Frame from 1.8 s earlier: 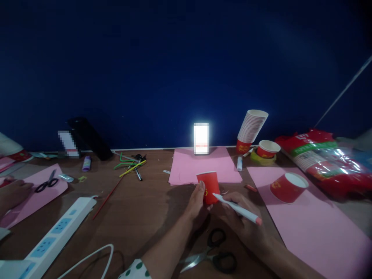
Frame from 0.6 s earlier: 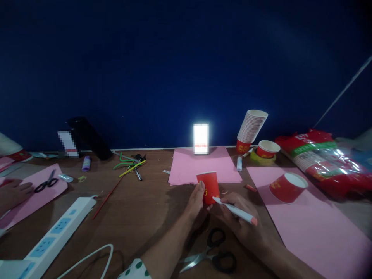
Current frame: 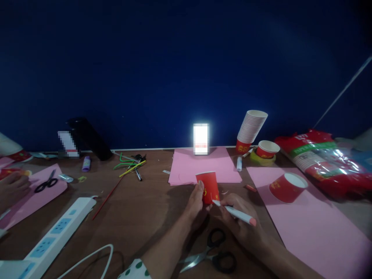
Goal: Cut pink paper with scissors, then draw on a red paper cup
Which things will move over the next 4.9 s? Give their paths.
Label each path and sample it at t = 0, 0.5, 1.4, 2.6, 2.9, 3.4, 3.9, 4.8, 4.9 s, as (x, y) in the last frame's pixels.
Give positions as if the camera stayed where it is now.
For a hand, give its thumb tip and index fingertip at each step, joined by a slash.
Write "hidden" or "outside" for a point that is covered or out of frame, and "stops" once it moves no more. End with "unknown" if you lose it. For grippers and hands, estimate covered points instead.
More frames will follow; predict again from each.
white marker with pink end: (234, 212) (234, 211) (236, 206) (238, 204) (240, 204) stops
right hand: (224, 206)/(221, 208) (224, 206)/(222, 211) (226, 202)/(223, 202) (227, 201)/(224, 201) (229, 200)/(226, 201) (231, 198)/(228, 199) (230, 198)/(228, 198) (229, 200)/(230, 205) (229, 200)/(230, 206)

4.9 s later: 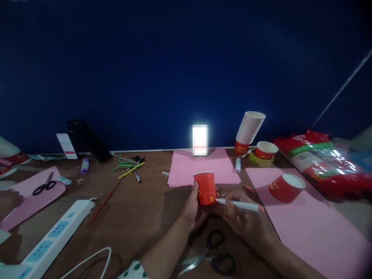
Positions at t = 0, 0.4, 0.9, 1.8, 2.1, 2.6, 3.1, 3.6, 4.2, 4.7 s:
white marker with pink end: (240, 205) (240, 205) (242, 203) (238, 213) (237, 214) (237, 209) (232, 210) (234, 208) stops
right hand: (228, 201)/(228, 208) (230, 200)/(228, 207) (231, 198)/(233, 206) (227, 207)/(222, 207) (226, 208)/(222, 208) (229, 204)/(223, 203) (225, 208)/(219, 204) stops

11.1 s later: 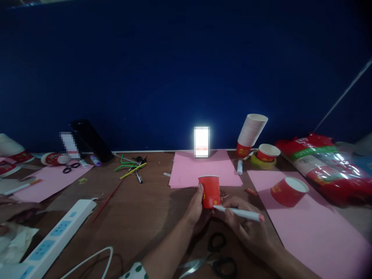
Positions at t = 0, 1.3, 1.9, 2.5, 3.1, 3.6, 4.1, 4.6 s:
white marker with pink end: (238, 212) (238, 207) (239, 206) (239, 205) (239, 205) (237, 208) stops

